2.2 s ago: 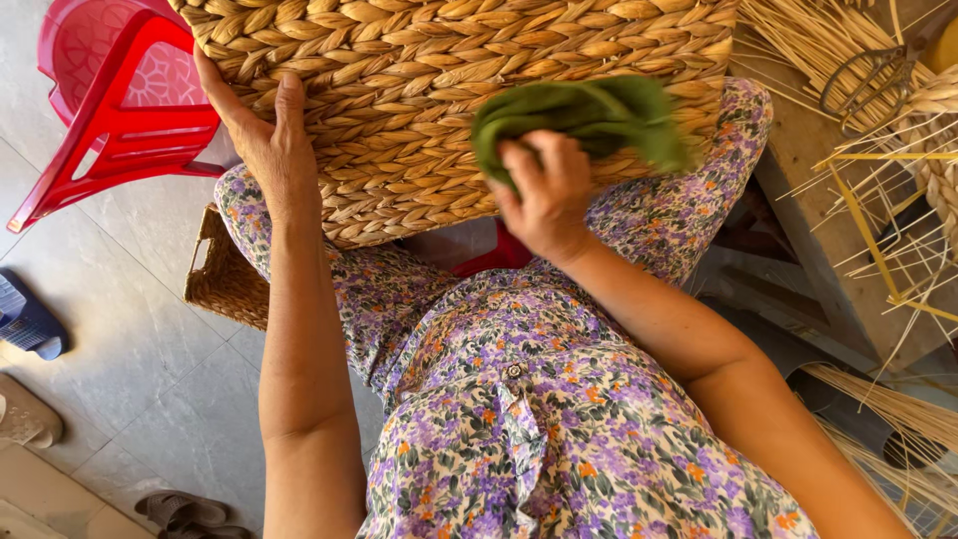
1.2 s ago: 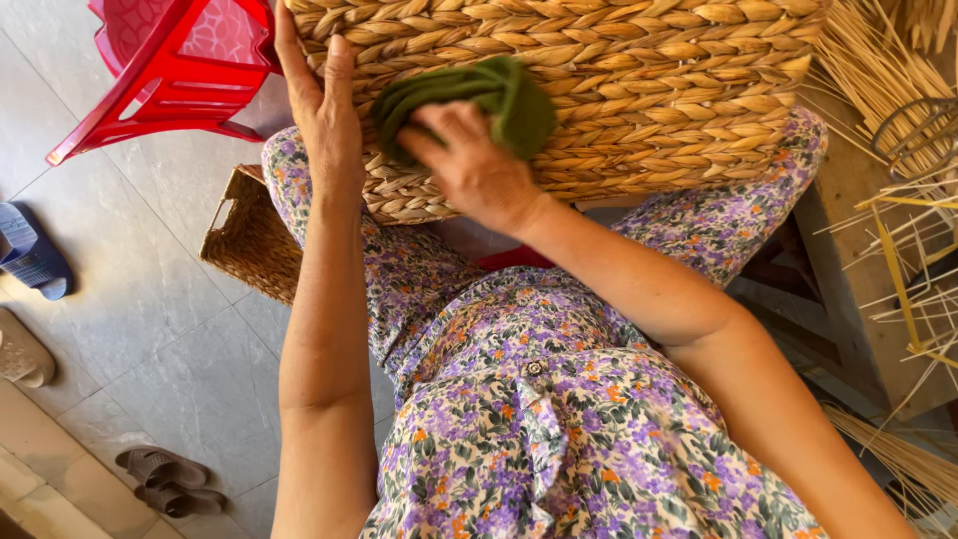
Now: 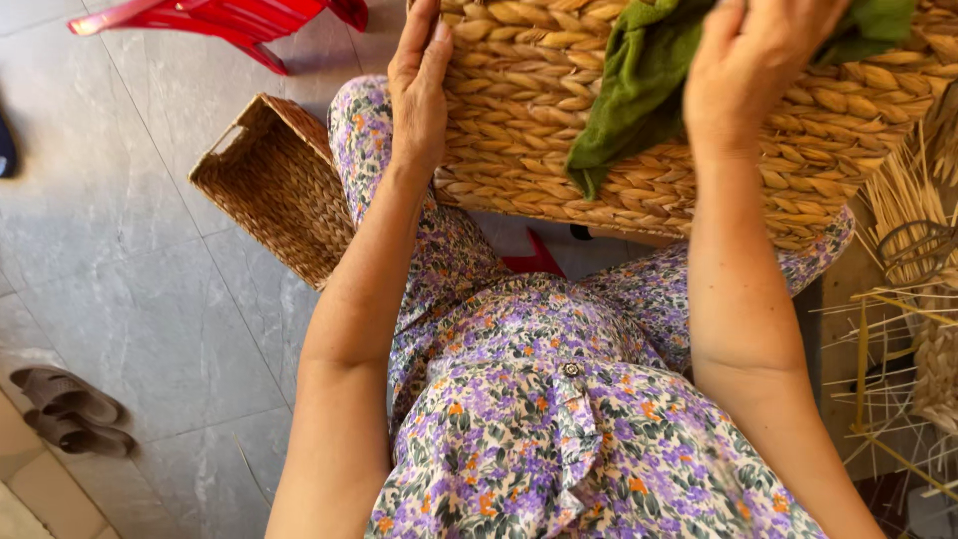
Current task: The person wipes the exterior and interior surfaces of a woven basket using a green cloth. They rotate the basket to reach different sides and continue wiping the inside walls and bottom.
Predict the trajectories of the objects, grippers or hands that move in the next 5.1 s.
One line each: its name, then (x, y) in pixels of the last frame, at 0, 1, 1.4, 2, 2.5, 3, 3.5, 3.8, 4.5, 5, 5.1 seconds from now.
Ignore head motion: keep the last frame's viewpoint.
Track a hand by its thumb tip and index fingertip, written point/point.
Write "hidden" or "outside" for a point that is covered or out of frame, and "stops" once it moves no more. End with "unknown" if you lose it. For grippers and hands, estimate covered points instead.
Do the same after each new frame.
large woven rectangular basket: (674, 82) (675, 94) (668, 98) (661, 114) (630, 103) (622, 93) (623, 81) (642, 86) (595, 86) (601, 89) (625, 104)
green cloth: hidden (511, 71) (645, 119) (547, 161) (646, 124) (759, 137) (686, 83) (715, 82) (727, 126) (729, 178) (747, 221)
left hand: (441, 36)/outside (421, 27)/outside (431, 38)/(454, 32) (439, 44)/outside (442, 37)/outside (446, 41)/outside (459, 44)/outside (488, 39)/outside (404, 6)/(418, 1) (303, 45)/(368, 14) (248, 47)/(338, 11)

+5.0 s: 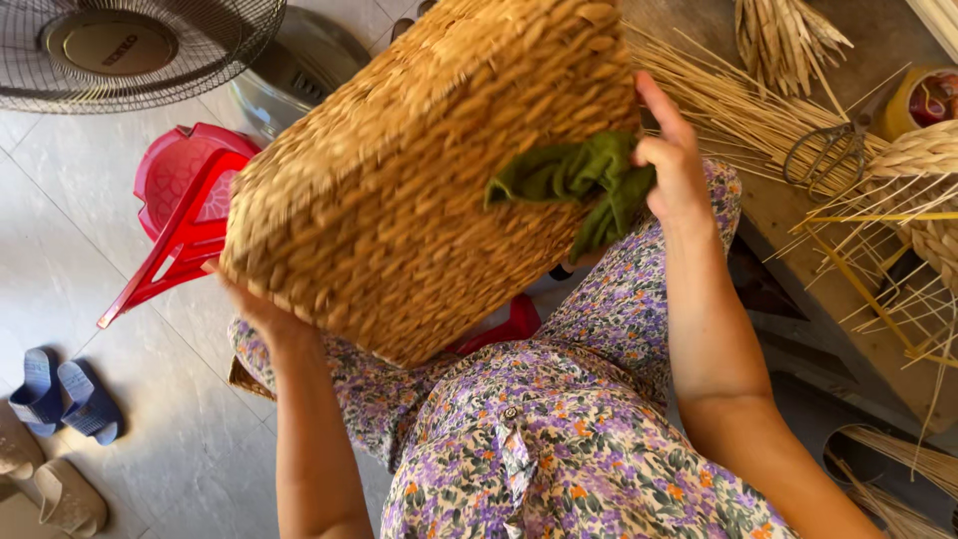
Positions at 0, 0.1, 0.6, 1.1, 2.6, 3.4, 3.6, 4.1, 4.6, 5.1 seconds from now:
large woven rectangular basket: (434, 177) (441, 187) (517, 213) (534, 195) (442, 133) (488, 117) (481, 113) (476, 99) (500, 101) (488, 128)
green cloth: (591, 180) (618, 211) (661, 253) (701, 292) (775, 157) (502, 167) (623, 118) (571, 142) (559, 159) (410, 210)
left hand: (204, 266)/(251, 214) (155, 296)/(214, 234) (146, 329)/(219, 296) (278, 257)/(290, 237) (324, 241)/(307, 230) (370, 297)/(355, 286) (369, 284)/(359, 273) (349, 249)/(338, 241) (358, 252)/(351, 242) (357, 247)/(351, 243)
right hand: (641, 152)/(641, 73) (679, 197)/(666, 107) (711, 227)/(709, 193) (707, 236)/(716, 188) (933, 138)/(931, 74) (535, 182)/(518, 164) (629, 134)/(623, 115) (510, 181)/(512, 168) (587, 174)/(580, 148) (418, 261)/(407, 239)

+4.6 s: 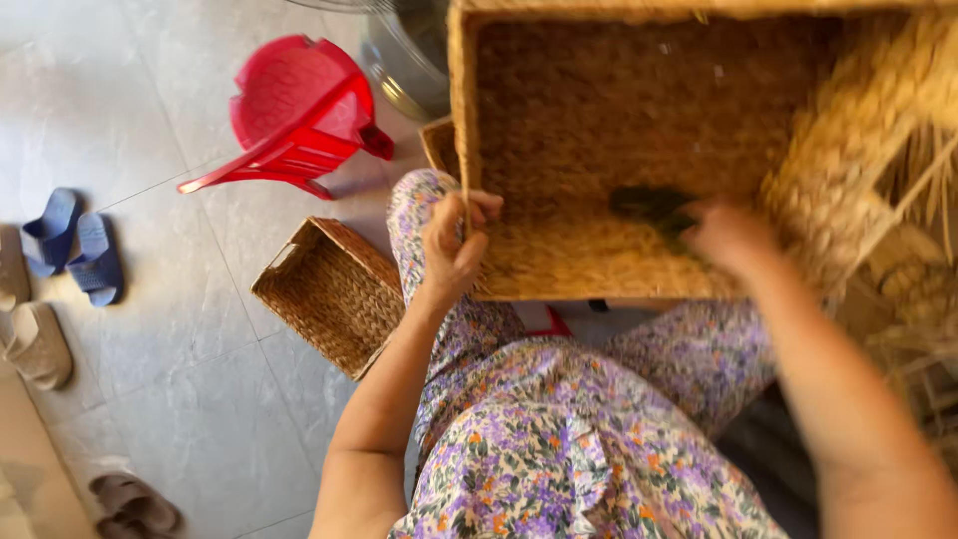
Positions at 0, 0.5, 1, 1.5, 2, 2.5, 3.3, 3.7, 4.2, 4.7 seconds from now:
large woven rectangular basket: (674, 142) (635, 161) (616, 157) (627, 172) (645, 175) (649, 183) (652, 174) (690, 148) (686, 121) (686, 140)
green cloth: (656, 210) (514, 208) (707, 182) (582, 217) (524, 203) (689, 199) (702, 201) (563, 234) (705, 215) (514, 214)
left hand: (474, 232)/(477, 220) (473, 226)/(474, 221) (469, 229)/(472, 218) (471, 230)/(479, 214) (475, 218)/(485, 201) (476, 221)/(488, 202) (478, 212)/(491, 191) (489, 194)/(501, 174) (476, 193)/(481, 176) (474, 195)/(478, 181)
right hand: (680, 232)/(678, 206) (505, 258)/(499, 234) (676, 232)/(689, 217) (628, 239)/(623, 215) (513, 238)/(508, 209) (700, 233)/(710, 230) (738, 238)/(735, 198) (569, 243)/(560, 218) (708, 232)/(705, 209) (534, 241)/(517, 213)

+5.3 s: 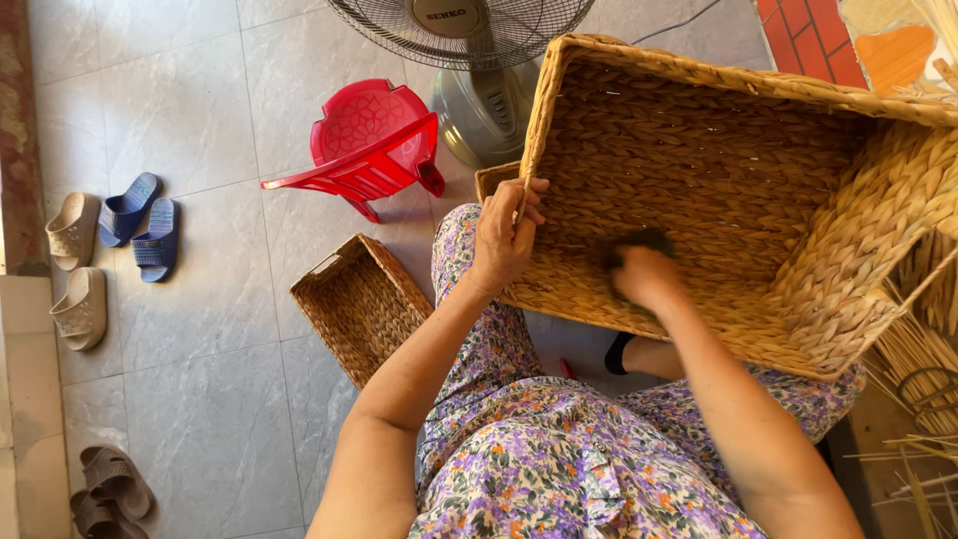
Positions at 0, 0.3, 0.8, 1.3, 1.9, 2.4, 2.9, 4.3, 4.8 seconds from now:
green cloth: (632, 252) (563, 258) (662, 268) (663, 265) (659, 270) (633, 261) (648, 270) (721, 284) (590, 272)
right hand: (614, 272)/(615, 253) (589, 291)/(575, 267) (645, 284)/(649, 262) (701, 295)/(693, 275) (636, 279)/(638, 278) (670, 286)/(657, 270) (567, 278)/(554, 267) (727, 302)/(735, 298) (590, 277)/(584, 262)

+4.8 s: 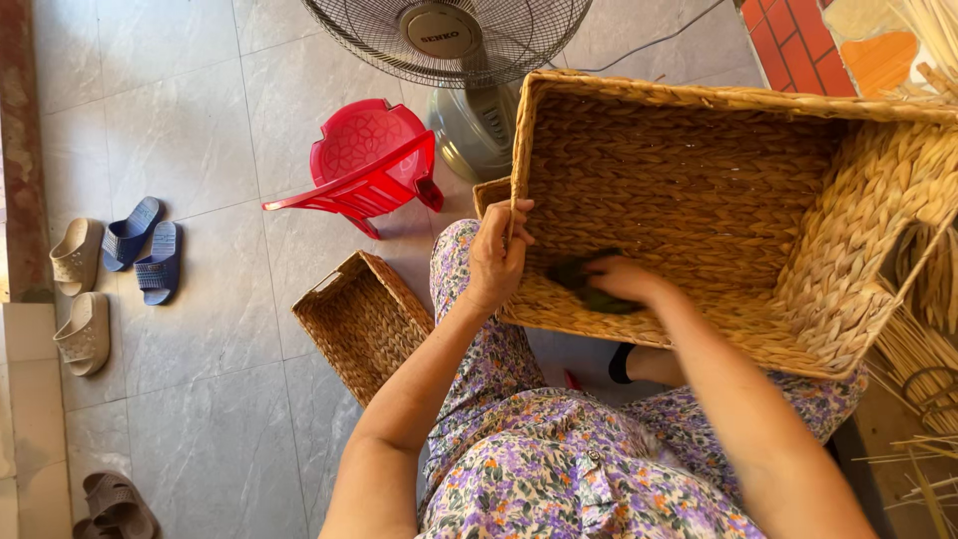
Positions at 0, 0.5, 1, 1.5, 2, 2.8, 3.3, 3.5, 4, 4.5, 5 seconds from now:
large woven rectangular basket: (718, 222) (717, 215) (687, 211) (677, 212) (694, 198) (736, 187) (716, 206) (698, 195) (711, 190) (758, 215) (722, 223)
green cloth: (588, 279) (672, 275) (639, 273) (555, 275) (716, 280) (709, 333) (596, 332) (602, 329) (604, 333) (581, 310) (659, 301)
left hand: (513, 236)/(521, 219) (513, 235)/(524, 216) (508, 233)/(519, 214) (505, 234)/(517, 217) (520, 220)/(534, 199) (722, 74)/(781, 66) (790, 51)/(836, 50) unknown
right hand: (588, 284)/(582, 269) (656, 287)/(660, 288) (675, 301)/(667, 283) (530, 302)/(523, 284) (746, 297)/(750, 281) (762, 324)/(775, 291) (631, 344)/(638, 332) (638, 343)/(646, 327) (640, 350)/(643, 338) (564, 322)/(555, 295) (610, 320)/(613, 306)

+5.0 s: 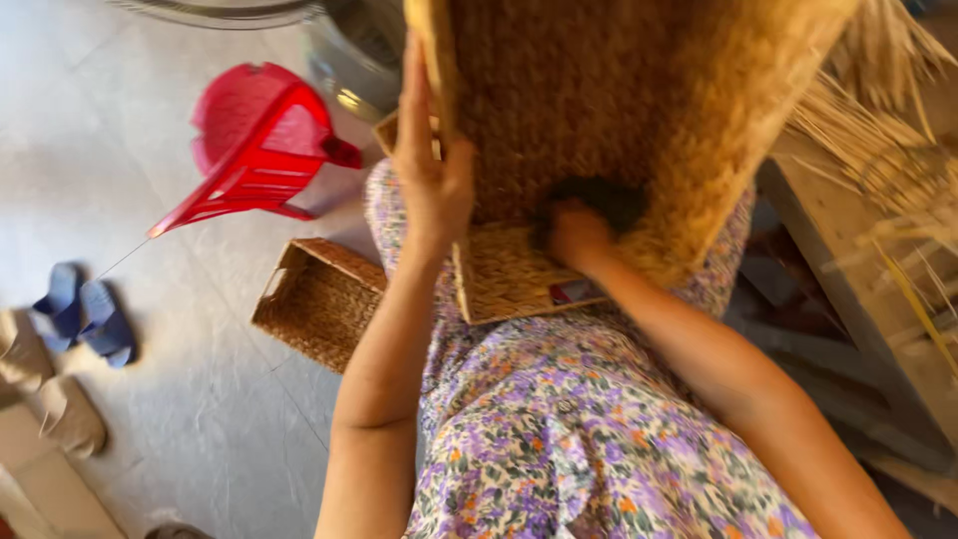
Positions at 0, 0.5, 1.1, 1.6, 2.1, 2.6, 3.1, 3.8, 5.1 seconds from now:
large woven rectangular basket: (599, 112) (592, 121) (590, 103) (599, 110) (596, 99) (588, 92) (591, 100) (575, 97) (579, 157)
green cloth: (591, 207) (605, 203) (609, 205) (509, 241) (560, 224) (599, 208) (563, 226) (584, 234) (560, 230)
left hand: (450, 149)/(413, 56) (448, 155)/(410, 65) (444, 158)/(407, 59) (442, 163)/(407, 61) (444, 155)/(408, 52) (437, 152)/(397, 51) (437, 154)/(398, 53) (435, 153)/(394, 56) (444, 143)/(409, 77)
right hand: (549, 242)/(549, 226) (588, 241)/(596, 226) (594, 241)/(596, 229) (487, 284)/(485, 262) (527, 261)/(528, 252) (581, 240)/(590, 230) (547, 252)/(545, 236) (596, 266)/(591, 250) (570, 255)/(559, 240)

